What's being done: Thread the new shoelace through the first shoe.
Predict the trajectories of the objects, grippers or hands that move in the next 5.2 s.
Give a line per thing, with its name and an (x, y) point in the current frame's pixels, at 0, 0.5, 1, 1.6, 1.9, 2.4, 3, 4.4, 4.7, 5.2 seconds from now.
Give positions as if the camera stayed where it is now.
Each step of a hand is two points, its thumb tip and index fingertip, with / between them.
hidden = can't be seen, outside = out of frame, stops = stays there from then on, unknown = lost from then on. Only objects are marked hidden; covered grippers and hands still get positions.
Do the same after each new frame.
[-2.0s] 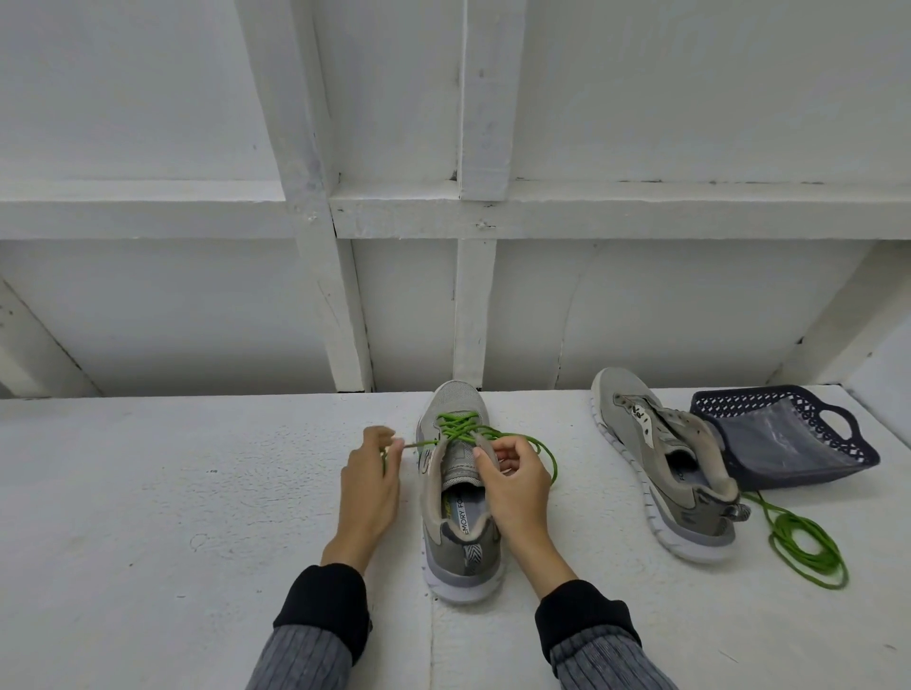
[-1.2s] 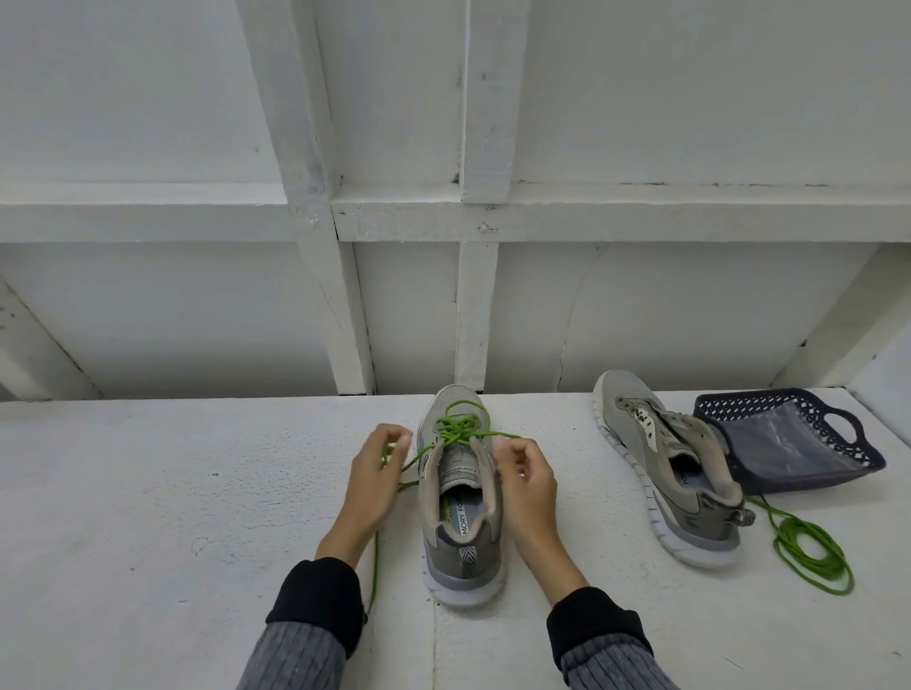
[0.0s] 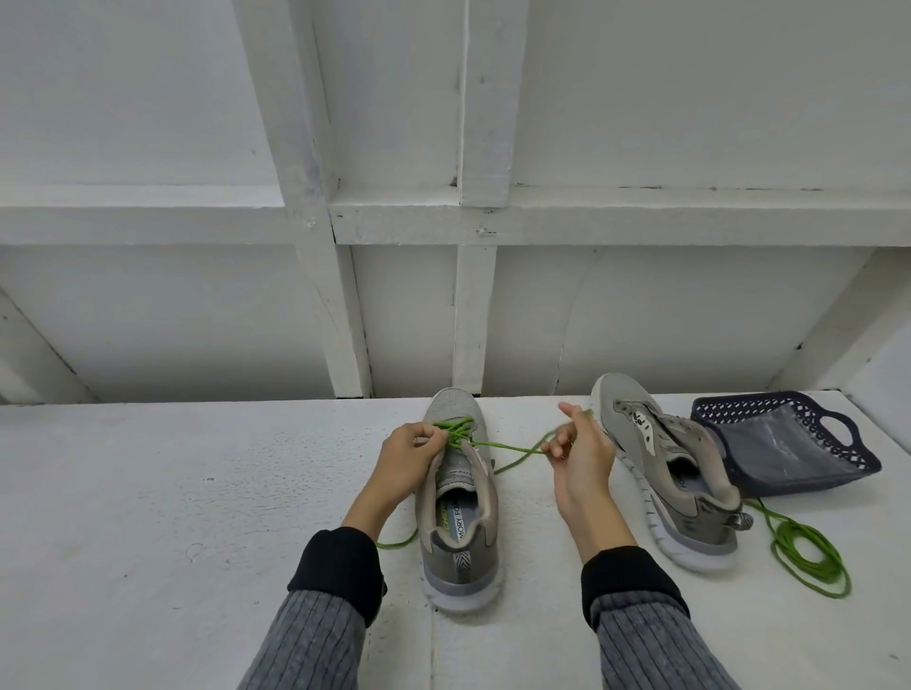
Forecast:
left hand: (445, 429)/(450, 443) (430, 440)/(440, 445) (411, 446)/(416, 459) (407, 561)/(398, 544) (403, 447)/(405, 447) (370, 389)/(375, 387) (436, 422)/(444, 429) (471, 448)/(470, 452) (473, 447)/(471, 454) (474, 451)/(475, 460)
right hand: (562, 411)/(553, 406) (507, 430)/(513, 412) (499, 443)/(489, 449) (471, 457)/(471, 443) (471, 452)/(473, 433) (503, 412)/(488, 416) (492, 425)/(490, 423) (493, 451)/(483, 450) stops

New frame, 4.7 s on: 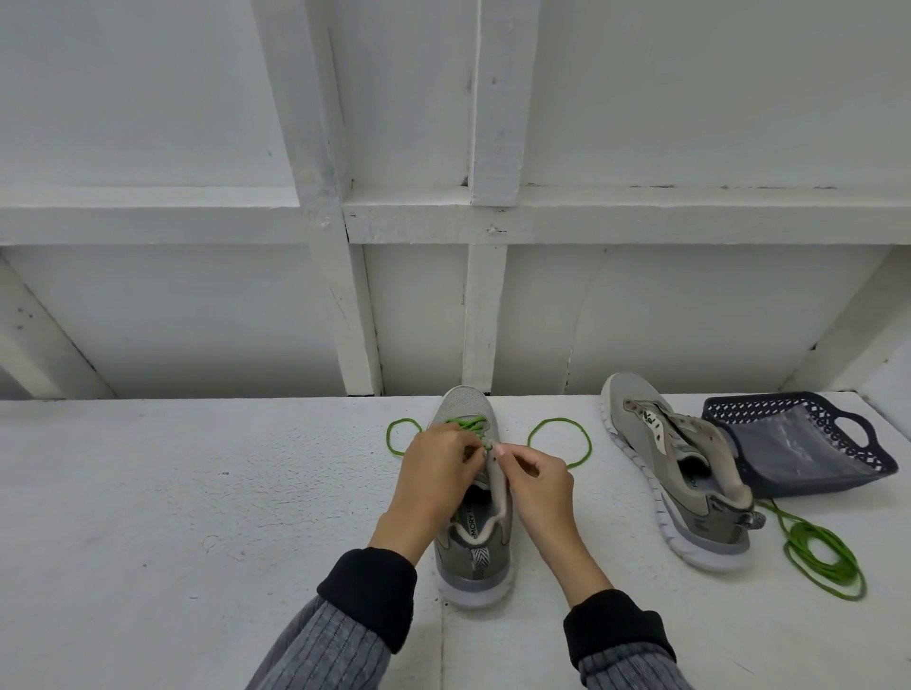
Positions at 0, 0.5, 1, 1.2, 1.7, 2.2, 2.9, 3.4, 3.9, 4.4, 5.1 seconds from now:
left hand: (483, 443)/(481, 450) (485, 447)/(485, 456) (467, 452)/(460, 432) (460, 451)/(440, 455) (459, 452)/(447, 439) (457, 451)/(451, 435) (457, 453)/(453, 437) (459, 451)/(454, 448) (458, 451)/(456, 458) (442, 453)/(448, 463) (439, 455)/(448, 462)
right hand: (498, 446)/(491, 442) (498, 448)/(491, 441) (517, 434)/(511, 440) (559, 418)/(548, 427) (538, 421)/(533, 438) (516, 442)/(512, 454) (531, 471)/(536, 492) (516, 471)/(513, 463) (531, 432)/(514, 422) (486, 433)/(476, 417) (457, 448)/(456, 447)

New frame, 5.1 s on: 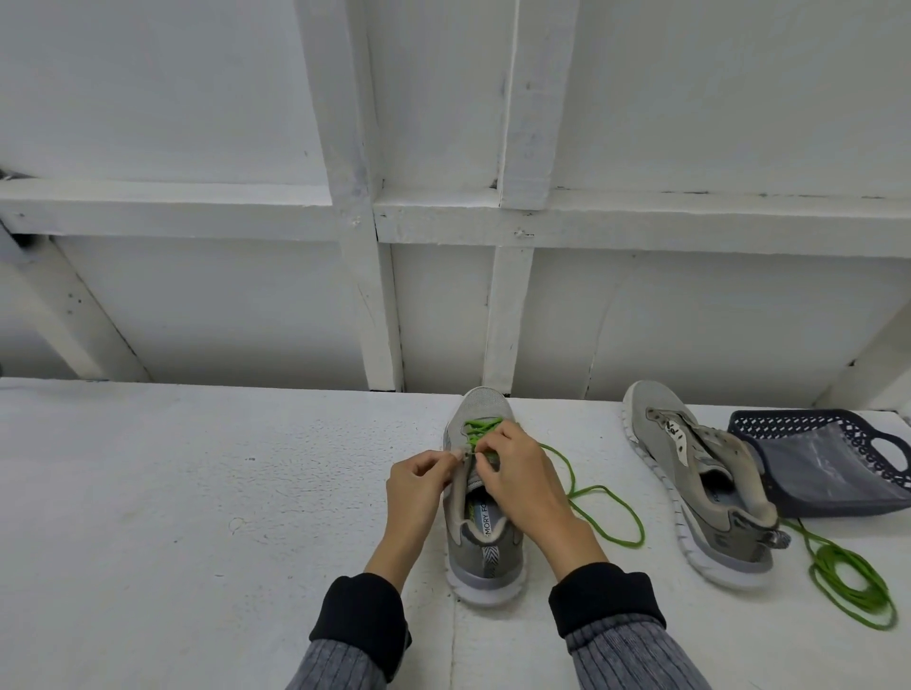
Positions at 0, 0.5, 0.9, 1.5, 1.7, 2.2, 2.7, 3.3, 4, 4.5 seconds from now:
left hand: (457, 453)/(466, 461) (458, 448)/(468, 451) (390, 457)/(399, 460) (456, 446)/(461, 453) (379, 469)/(394, 470) (455, 447)/(471, 432) (418, 447)/(425, 448) (404, 453)/(418, 464) (464, 393)/(495, 408) (485, 436)/(495, 432)
right hand: (476, 448)/(475, 446) (473, 451)/(470, 448) (494, 460)/(520, 427) (500, 465)/(529, 447) (492, 458)/(529, 438) (487, 472)/(520, 437) (522, 457)/(515, 450) (529, 453)/(526, 455) (539, 422)/(532, 428) (500, 441)/(497, 439)

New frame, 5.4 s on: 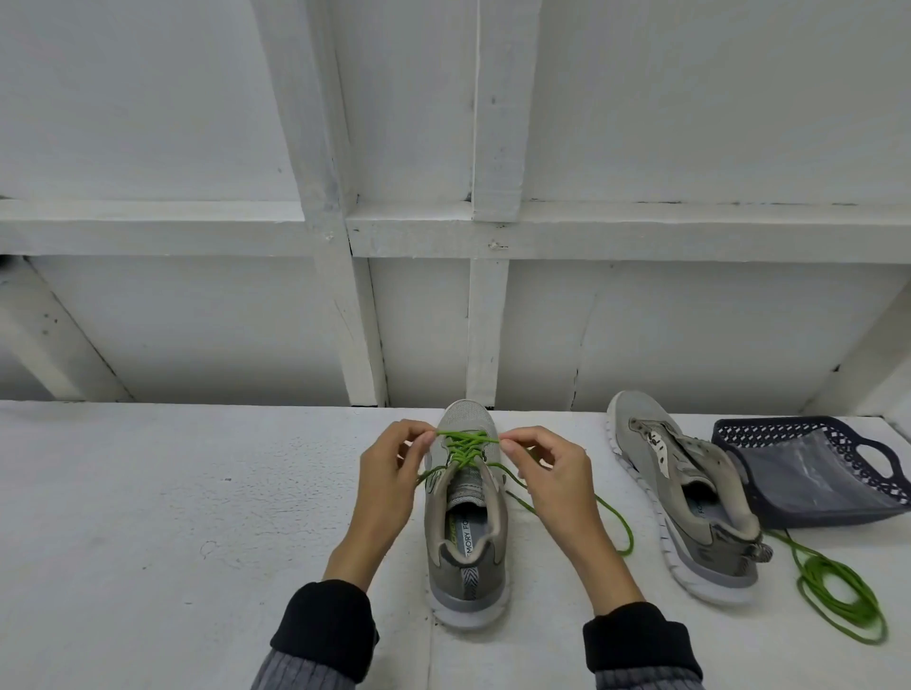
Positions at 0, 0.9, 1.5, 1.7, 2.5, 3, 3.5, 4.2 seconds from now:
left hand: (428, 433)/(439, 438) (471, 449)/(480, 430) (471, 469)/(475, 459) (480, 475)/(484, 467) (483, 474)/(488, 465) (460, 481)/(436, 490) (461, 484)/(451, 465) (457, 485)/(459, 469)
right hand: (503, 441)/(498, 438) (496, 448)/(497, 442) (499, 472)/(491, 477) (504, 473)/(494, 479) (505, 475)/(496, 479) (531, 453)/(529, 457) (547, 438)/(546, 462) (533, 479)/(537, 503)

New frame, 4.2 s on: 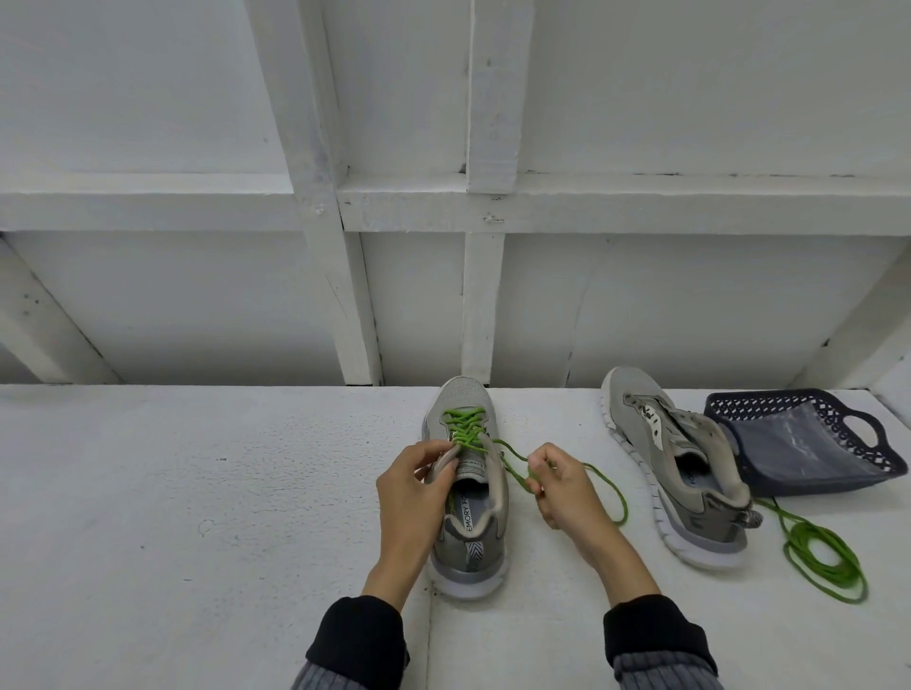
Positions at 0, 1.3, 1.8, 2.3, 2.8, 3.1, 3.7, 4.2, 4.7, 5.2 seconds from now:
left hand: (454, 460)/(456, 444) (445, 449)/(444, 460) (440, 452)/(442, 459) (440, 454)/(444, 460) (436, 449)/(445, 458) (433, 453)/(444, 458) (374, 448)/(387, 457) (433, 459)/(437, 457) (365, 450)/(367, 464) (427, 450)/(432, 462)
right hand: (530, 453)/(533, 476) (539, 443)/(540, 455) (463, 448)/(458, 446) (448, 449)/(448, 447) (444, 458)/(454, 455) (450, 462)/(462, 451) (459, 463)/(476, 430) (471, 467)/(508, 445) (474, 465)/(506, 444) (499, 455)/(494, 461)

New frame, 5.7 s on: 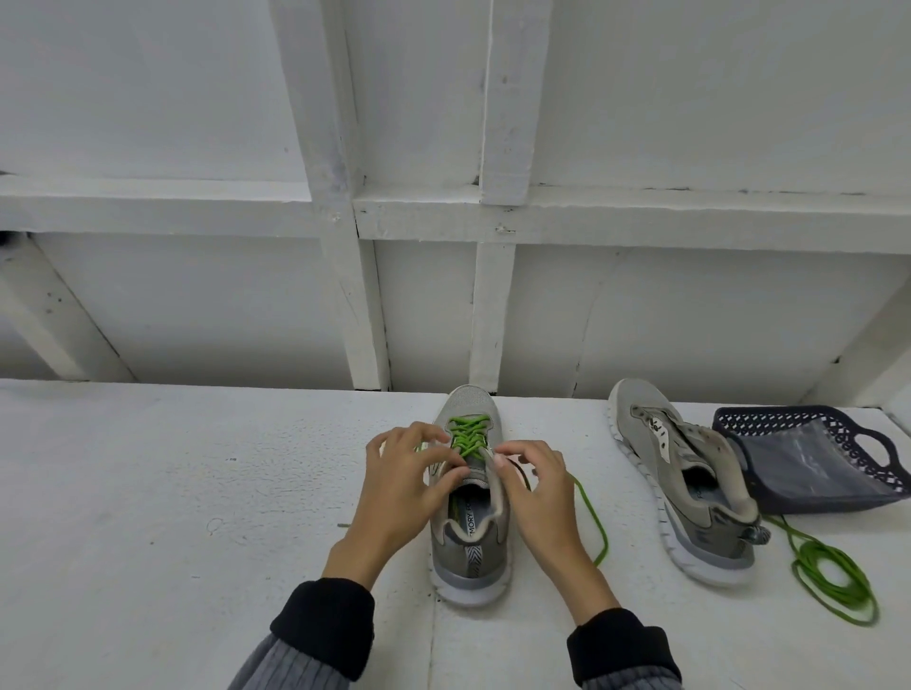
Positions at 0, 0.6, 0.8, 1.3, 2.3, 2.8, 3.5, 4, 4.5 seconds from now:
gray sneaker: (470, 497) (479, 517) stops
green shoelace: (468, 437) (475, 454) stops
left hand: (469, 469)/(463, 464) (457, 458)/(457, 465) (446, 445)/(456, 437) (453, 443)/(452, 443) (455, 455)/(465, 448) (453, 454)/(455, 449) (460, 456)/(468, 453) (456, 456)/(457, 456) (452, 455)/(450, 457)
right hand: (495, 457)/(492, 452) (504, 465)/(501, 471) (503, 442)/(491, 433) (492, 436)/(487, 440) (490, 450)/(477, 444) (490, 451)/(483, 441) (489, 454)/(476, 450) (494, 450)/(492, 452) (497, 453)/(495, 458)

